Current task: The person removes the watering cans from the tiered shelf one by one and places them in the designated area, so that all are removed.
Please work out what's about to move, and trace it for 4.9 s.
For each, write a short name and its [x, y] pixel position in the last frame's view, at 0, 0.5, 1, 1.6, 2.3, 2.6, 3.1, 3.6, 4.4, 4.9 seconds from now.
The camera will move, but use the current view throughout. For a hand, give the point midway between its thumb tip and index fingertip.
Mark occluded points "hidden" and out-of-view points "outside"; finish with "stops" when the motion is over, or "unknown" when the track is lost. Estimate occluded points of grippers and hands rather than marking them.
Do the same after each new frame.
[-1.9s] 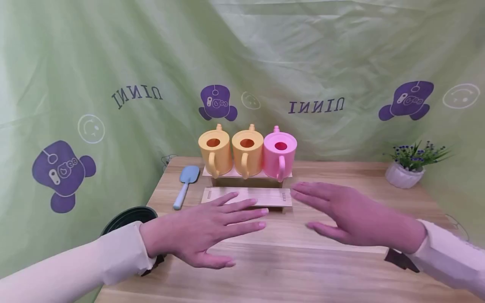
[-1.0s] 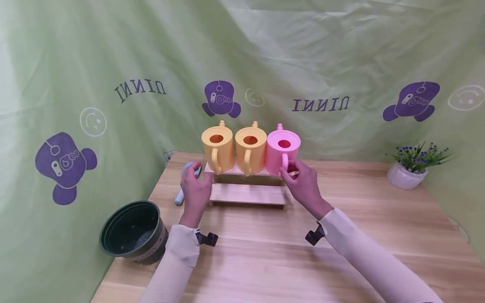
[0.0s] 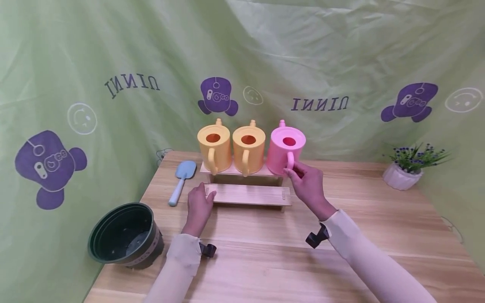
pink watering can: [286, 150] [311, 149] [312, 165] [306, 174] stops
yellow watering can: [249, 149] [249, 149] [249, 149] [249, 149] [249, 149] [249, 149] [248, 147] [249, 147] [298, 129] [358, 142]
right hand: [286, 166] [311, 168] [312, 181] [307, 191] unknown

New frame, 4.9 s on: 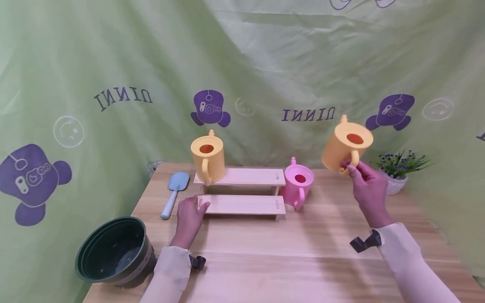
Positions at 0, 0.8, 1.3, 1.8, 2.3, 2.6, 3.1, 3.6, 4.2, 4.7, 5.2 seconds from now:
yellow watering can: [347, 146] [327, 182] [328, 184] stops
yellow watering can: [208, 157] [208, 157] [208, 157] [208, 157] [208, 157] [208, 155] [213, 156] [253, 148] [334, 141] [370, 149] [373, 164]
right hand: [350, 163] [329, 197] [330, 200] [314, 165] [216, 171] [201, 174] [209, 172] [256, 166] [341, 159] [378, 164] [384, 181]

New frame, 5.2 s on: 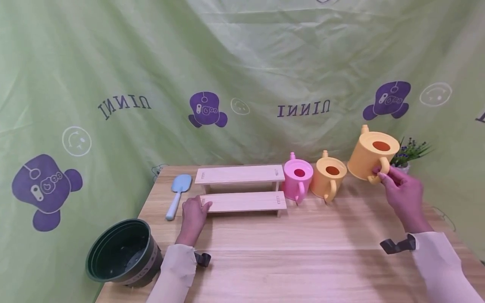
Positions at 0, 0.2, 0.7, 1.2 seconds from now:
yellow watering can: [372, 155] [371, 161] [363, 175] hidden
right hand: [381, 171] [379, 178] [373, 190] unknown

